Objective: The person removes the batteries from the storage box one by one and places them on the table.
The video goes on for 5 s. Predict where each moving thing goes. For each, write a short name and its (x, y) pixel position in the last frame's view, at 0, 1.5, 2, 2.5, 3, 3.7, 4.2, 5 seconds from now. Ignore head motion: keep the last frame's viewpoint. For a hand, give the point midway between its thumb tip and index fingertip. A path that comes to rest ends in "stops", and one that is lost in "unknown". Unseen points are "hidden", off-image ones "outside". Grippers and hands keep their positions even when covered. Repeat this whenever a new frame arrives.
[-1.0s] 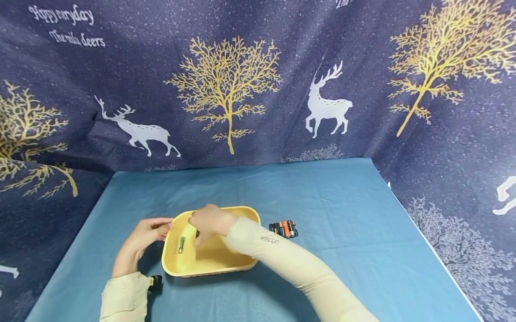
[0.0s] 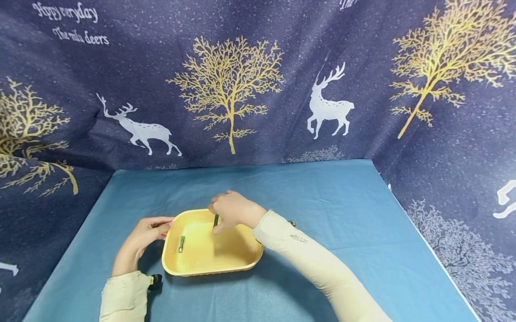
green battery: (216, 220) (248, 203) (260, 203) (272, 203) (285, 208) (298, 225) stops
right hand: (214, 225) (246, 207) (257, 207) (269, 205) (284, 210) (298, 227) (298, 229) (291, 223)

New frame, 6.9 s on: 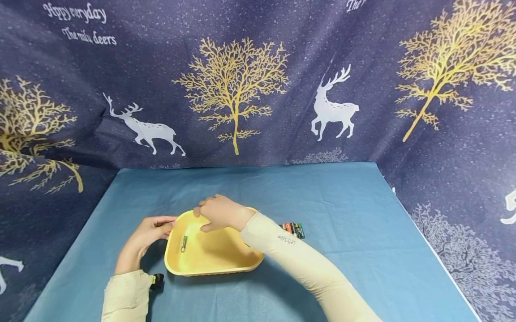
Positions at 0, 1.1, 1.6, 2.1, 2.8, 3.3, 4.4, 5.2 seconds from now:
green battery: (184, 243) (184, 243) (185, 243) (186, 243) (193, 242) (198, 237) (218, 223) (241, 214)
right hand: (198, 225) (182, 248) (181, 247) (181, 247) (188, 247) (193, 241) (213, 226) (238, 218)

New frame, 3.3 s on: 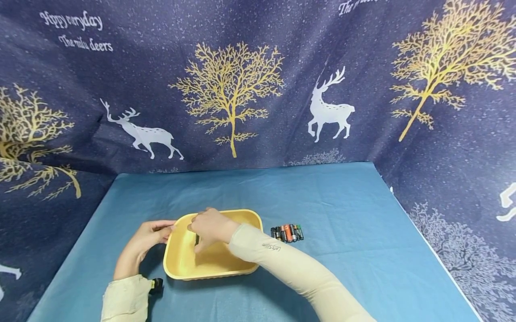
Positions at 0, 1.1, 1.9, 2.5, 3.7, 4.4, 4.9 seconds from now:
green battery: (197, 240) (216, 226) (239, 217) (258, 211) (295, 216) (304, 229) (304, 230)
right hand: (192, 244) (211, 228) (236, 220) (255, 214) (294, 218) (304, 232) (303, 234)

